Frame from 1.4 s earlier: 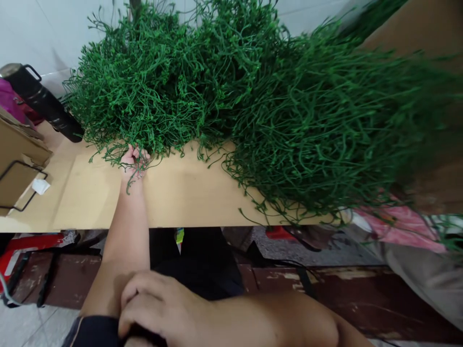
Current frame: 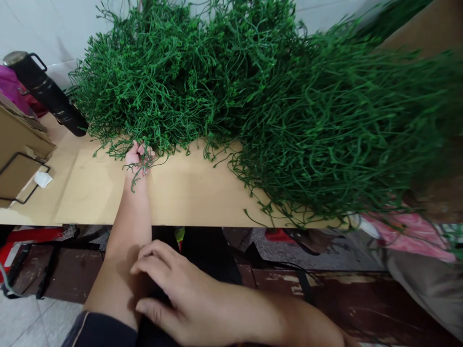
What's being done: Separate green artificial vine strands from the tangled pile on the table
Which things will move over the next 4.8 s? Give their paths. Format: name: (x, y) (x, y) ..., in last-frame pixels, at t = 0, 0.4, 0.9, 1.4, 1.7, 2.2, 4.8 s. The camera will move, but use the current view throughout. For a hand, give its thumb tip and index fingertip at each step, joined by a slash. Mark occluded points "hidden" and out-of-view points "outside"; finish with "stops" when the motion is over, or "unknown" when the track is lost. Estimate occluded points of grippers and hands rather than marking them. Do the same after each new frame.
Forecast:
small bunch of green artificial vine strands: (140, 161) (141, 162) (143, 164) (143, 165) (143, 165) (155, 179) (152, 177)
green artificial vine strand: hidden hidden hidden (144, 209) (169, 172) (194, 164) hidden
left hand: (134, 140)/(137, 149) (135, 138)/(139, 149) (136, 140)/(141, 145) (133, 137)/(140, 147) (134, 132)/(142, 147) (157, 156)/(154, 171) (186, 186)/(195, 182)
right hand: (132, 341)/(128, 302) (146, 215)/(141, 213) (153, 174)/(154, 174) (140, 218)/(148, 225) (176, 172)/(175, 183) (196, 164)/(198, 176) (235, 154)/(231, 157)

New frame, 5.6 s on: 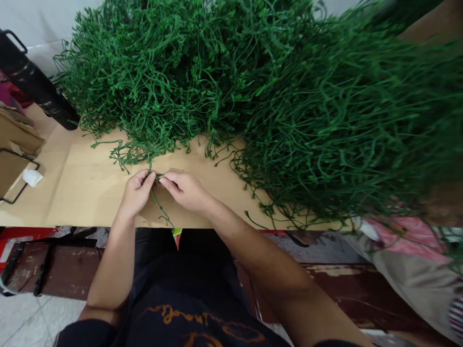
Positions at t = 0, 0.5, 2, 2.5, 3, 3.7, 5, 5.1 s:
small bunch of green artificial vine strands: (152, 185) (157, 189) (154, 184) (163, 185) (170, 183) (150, 179) (169, 170) (170, 172)
green artificial vine strand: (160, 178) (173, 180) (154, 257) hidden hidden hidden hidden hidden
left hand: (156, 174)/(156, 179) (163, 180)/(160, 188) (151, 170)/(150, 181) (167, 185)/(163, 194) (174, 192)/(173, 197) (154, 162)/(150, 162) (155, 172)/(167, 158) (157, 173)/(168, 161)
right hand: (160, 180)/(165, 191) (178, 171)/(176, 183) (168, 266)/(180, 275) unknown

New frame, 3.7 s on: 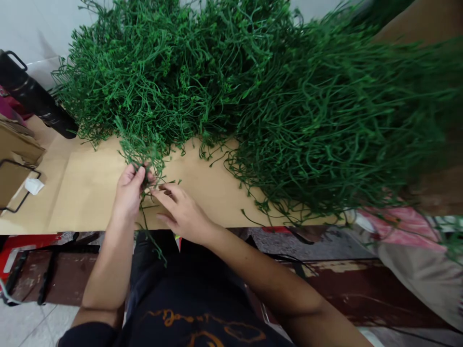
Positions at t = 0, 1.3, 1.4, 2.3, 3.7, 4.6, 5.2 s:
small bunch of green artificial vine strands: (147, 183) (166, 174) (166, 175) (166, 178) stops
left hand: (150, 166)/(147, 167) (152, 176)/(163, 162) (153, 177)/(164, 164) (171, 178)/(173, 178) stops
right hand: (157, 215)/(150, 193) (179, 186)/(180, 179) (180, 185)/(180, 180) (181, 178)/(177, 168) (183, 174)/(189, 181) (171, 184)/(175, 186) (177, 177)/(176, 181)

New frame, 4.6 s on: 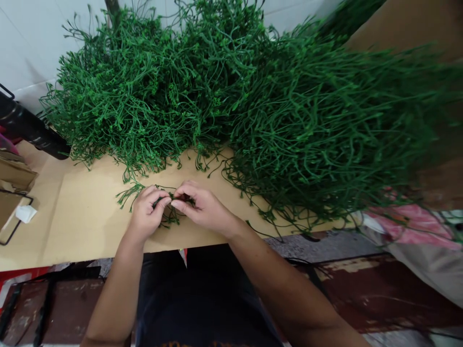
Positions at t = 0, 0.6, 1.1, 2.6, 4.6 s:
left hand: (169, 196)/(171, 199) (169, 198)/(172, 197) (171, 196)/(173, 195) (166, 195)/(171, 193) (165, 196)/(167, 183)
right hand: (172, 203)/(176, 204) (177, 194)/(176, 197) (178, 193)/(179, 200) (169, 201)/(174, 199) unknown

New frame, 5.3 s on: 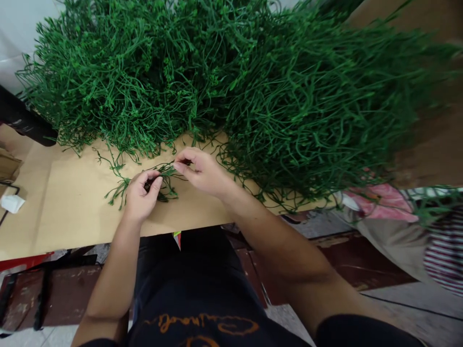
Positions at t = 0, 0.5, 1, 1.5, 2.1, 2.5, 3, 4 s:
small bunch of green artificial vine strands: (157, 180) (156, 183) (155, 185) (153, 189) (144, 187) (153, 185) (152, 188) (160, 187)
left hand: (159, 179)/(159, 177) (155, 173)/(151, 174) (159, 174)/(151, 175) (153, 171)/(150, 177) (132, 164)/(127, 173) (153, 173)/(150, 172) (153, 173)/(148, 174) (153, 169)/(153, 178)
right hand: (175, 165)/(177, 169) (171, 167)/(173, 164) (157, 185)/(157, 184) (167, 167)/(155, 172) (169, 191)/(166, 208) (150, 189)/(155, 179) (155, 189)/(149, 185) unknown

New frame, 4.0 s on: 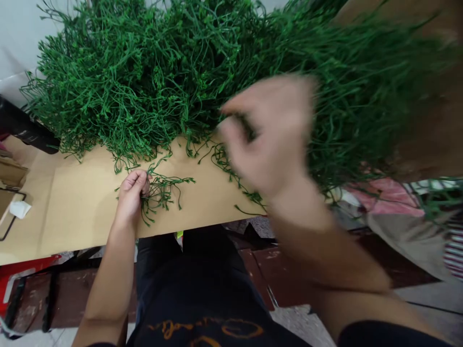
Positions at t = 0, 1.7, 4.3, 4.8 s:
small bunch of green artificial vine strands: (156, 189) (152, 189) (152, 179) (150, 180)
left hand: (148, 172)/(148, 181) (142, 168)/(143, 179) (165, 190)/(165, 186) (164, 189)/(167, 194)

